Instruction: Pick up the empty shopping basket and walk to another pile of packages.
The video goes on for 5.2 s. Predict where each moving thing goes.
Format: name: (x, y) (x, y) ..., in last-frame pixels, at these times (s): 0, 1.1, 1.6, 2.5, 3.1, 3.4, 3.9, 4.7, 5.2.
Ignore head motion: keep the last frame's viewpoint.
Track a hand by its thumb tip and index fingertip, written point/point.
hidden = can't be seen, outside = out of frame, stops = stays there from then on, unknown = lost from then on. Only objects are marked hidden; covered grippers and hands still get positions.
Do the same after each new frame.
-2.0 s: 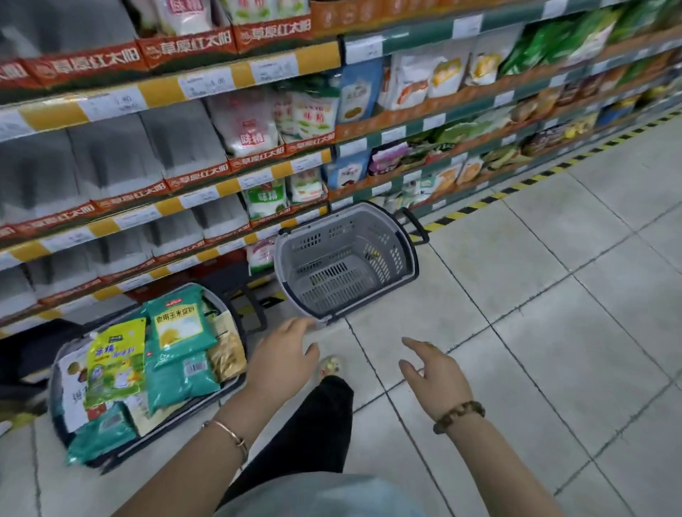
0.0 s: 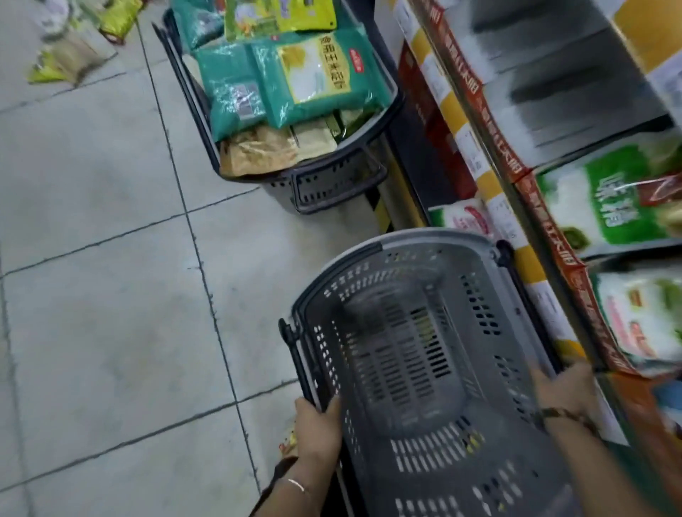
gray plastic shopping basket: (426, 373) outside hidden outside outside outside outside outside outside
left hand: (333, 395)/(319, 408) outside unknown
right hand: (523, 360)/(548, 367) outside/(472, 490) outside/(3, 218) outside outside outside outside outside/(225, 8) outside

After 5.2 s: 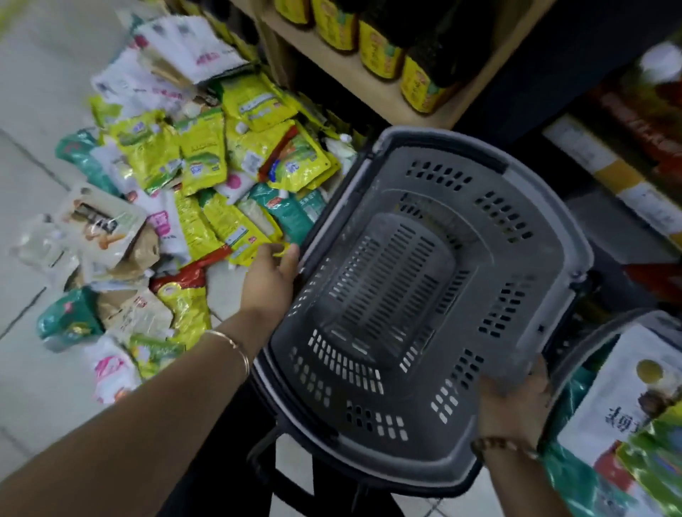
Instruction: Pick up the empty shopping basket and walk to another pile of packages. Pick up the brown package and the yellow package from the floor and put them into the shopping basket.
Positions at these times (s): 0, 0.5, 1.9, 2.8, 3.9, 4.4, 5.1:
gray plastic shopping basket: (416, 304) (377, 314) stops
brown paper pouch: (179, 399) (179, 399) (189, 385) (151, 420) (83, 372) (257, 309) (345, 306)
yellow spouted chicken seasoning pouch: hidden (160, 353) (160, 353) (165, 372) (196, 305) (433, 325) (401, 328)
left hand: (286, 250)/(281, 253) (131, 399)/(127, 395) (177, 402)/(164, 391) (139, 429)/(134, 440) (46, 372)/(45, 365) (236, 294)/(228, 297) (334, 291)/(329, 286)
right hand: (478, 371)/(527, 349) (259, 361)/(252, 327) (155, 347)/(157, 342) (152, 362)/(138, 352) (197, 328)/(189, 311) (423, 364)/(450, 343) (411, 340)/(420, 326)

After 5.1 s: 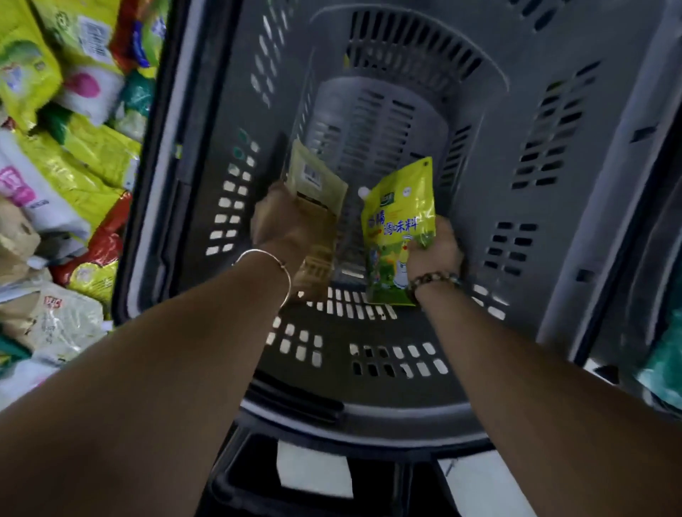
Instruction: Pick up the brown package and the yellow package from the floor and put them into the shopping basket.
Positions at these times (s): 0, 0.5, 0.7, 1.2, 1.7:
brown paper pouch: (312, 219) (322, 228) (322, 229) (322, 218) (323, 220)
left hand: (287, 199)/(281, 195) (298, 219)/(289, 217) (297, 222)/(284, 220) (319, 235)/(325, 194) (321, 245)/(321, 207)
right hand: (417, 239)/(425, 217) (404, 247)/(408, 246) (396, 252)/(425, 238) (377, 252)/(371, 212) (377, 250)/(369, 214)

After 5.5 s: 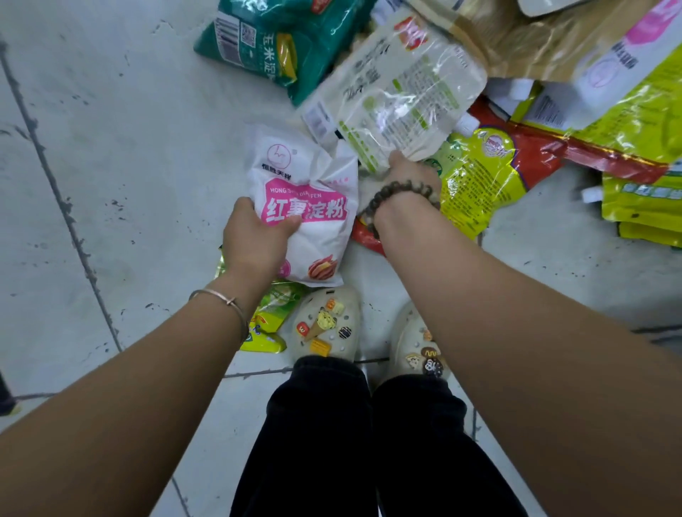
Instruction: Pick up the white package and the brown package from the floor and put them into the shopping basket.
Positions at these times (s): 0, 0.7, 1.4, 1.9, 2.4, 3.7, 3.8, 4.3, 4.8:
white and pink starch bag: (304, 205) (493, 102) hidden outside outside outside outside stops
beige spouted seasoning pouch: (394, 94) outside hidden outside outside outside outside outside outside
left hand: (295, 211)/(271, 212) (556, 105)/(526, 104) unknown
right hand: (402, 160)/(402, 169) outside unknown

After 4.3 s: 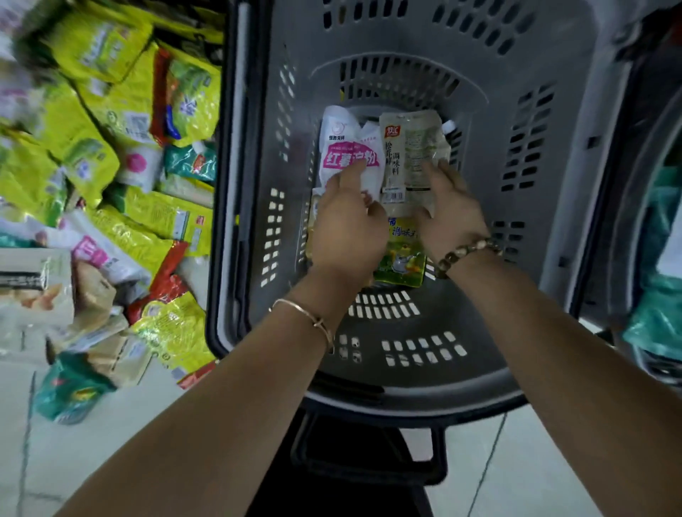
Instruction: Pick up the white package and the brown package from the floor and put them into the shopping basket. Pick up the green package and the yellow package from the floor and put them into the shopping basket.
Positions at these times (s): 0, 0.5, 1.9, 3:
green and yellow seasoning packet: (195, 458) (195, 458) (189, 462) (175, 443)
left hand: (371, 199)/(365, 160) (193, 277)/(167, 229) (188, 459)/(172, 462) (172, 432)/(175, 435)
right hand: (418, 202)/(426, 151) (279, 233)/(256, 175) (183, 351)/(195, 338) (190, 346)/(215, 319)

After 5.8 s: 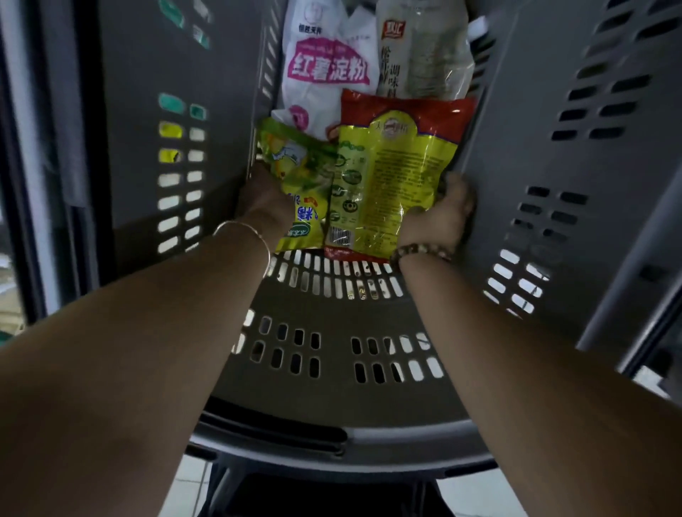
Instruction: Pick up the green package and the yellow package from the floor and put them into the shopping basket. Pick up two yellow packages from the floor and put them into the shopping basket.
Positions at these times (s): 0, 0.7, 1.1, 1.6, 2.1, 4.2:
green and yellow seasoning packet: (296, 187) (303, 181) (299, 163) (145, 177) hidden hidden
yellow bag with red ends: (389, 176) (384, 173) (384, 175) (278, 268) (278, 268) hidden
left hand: (276, 194)/(263, 172) (292, 192)/(303, 140) (309, 193)/(301, 152) outside outside outside
right hand: (418, 205)/(435, 174) (372, 222)/(390, 137) (377, 197)/(406, 125) outside unknown

